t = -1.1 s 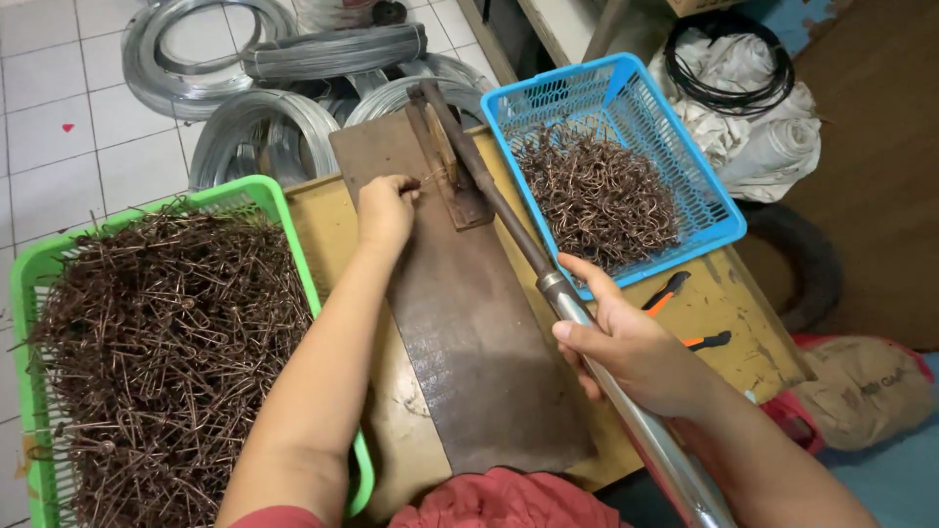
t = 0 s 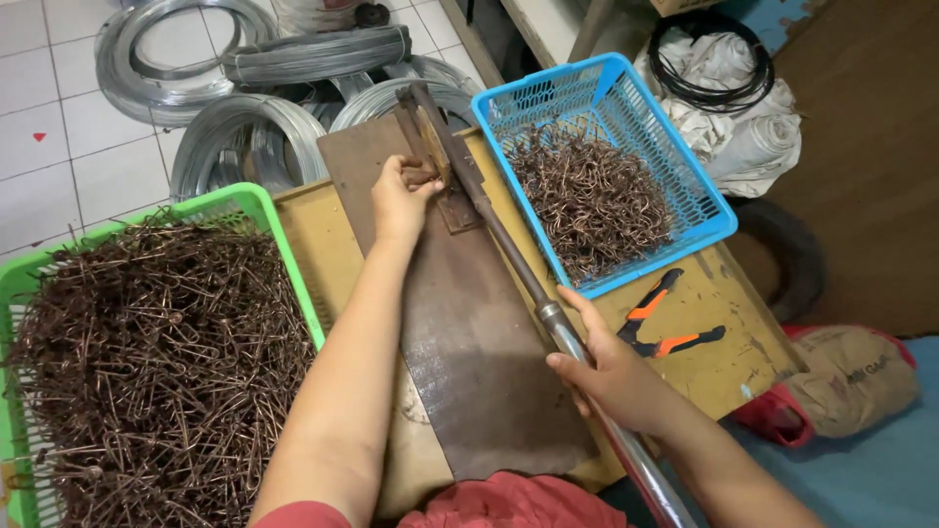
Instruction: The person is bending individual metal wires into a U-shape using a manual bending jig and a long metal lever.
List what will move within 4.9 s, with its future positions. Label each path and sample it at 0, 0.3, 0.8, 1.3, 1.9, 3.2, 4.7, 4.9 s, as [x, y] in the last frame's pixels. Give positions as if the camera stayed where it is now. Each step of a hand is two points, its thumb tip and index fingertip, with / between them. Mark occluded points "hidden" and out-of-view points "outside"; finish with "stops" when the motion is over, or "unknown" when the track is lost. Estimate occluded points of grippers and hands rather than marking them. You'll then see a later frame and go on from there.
long metal lever: [538, 296] [530, 305] [529, 307] [526, 307] [526, 305] [519, 319] stops
left hand: [441, 183]/[421, 167] [439, 183]/[413, 147] [428, 194]/[420, 171] [431, 184]/[429, 192] [430, 185]/[430, 189] [570, 282]/[573, 239] [572, 279]/[577, 238] [527, 244]/[521, 225]
right hand: [550, 356]/[558, 285] [540, 367]/[555, 294] [536, 366]/[554, 297] [534, 366]/[552, 297] [534, 365]/[551, 296] [538, 374]/[541, 369] [530, 366]/[539, 357] [532, 370]/[538, 360]

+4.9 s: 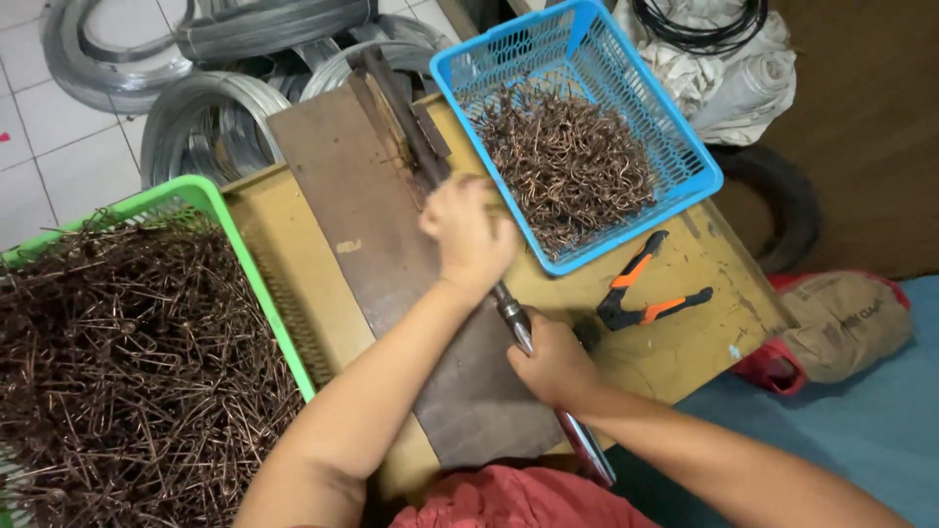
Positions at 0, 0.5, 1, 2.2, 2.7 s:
short copper-colored wire: [406, 163] [402, 157] [402, 160] [462, 226] [488, 227]
left hand: [500, 216]/[492, 195] [393, 155]/[388, 163] [395, 162]/[393, 162] [460, 189]/[480, 193] [487, 242]/[501, 178]

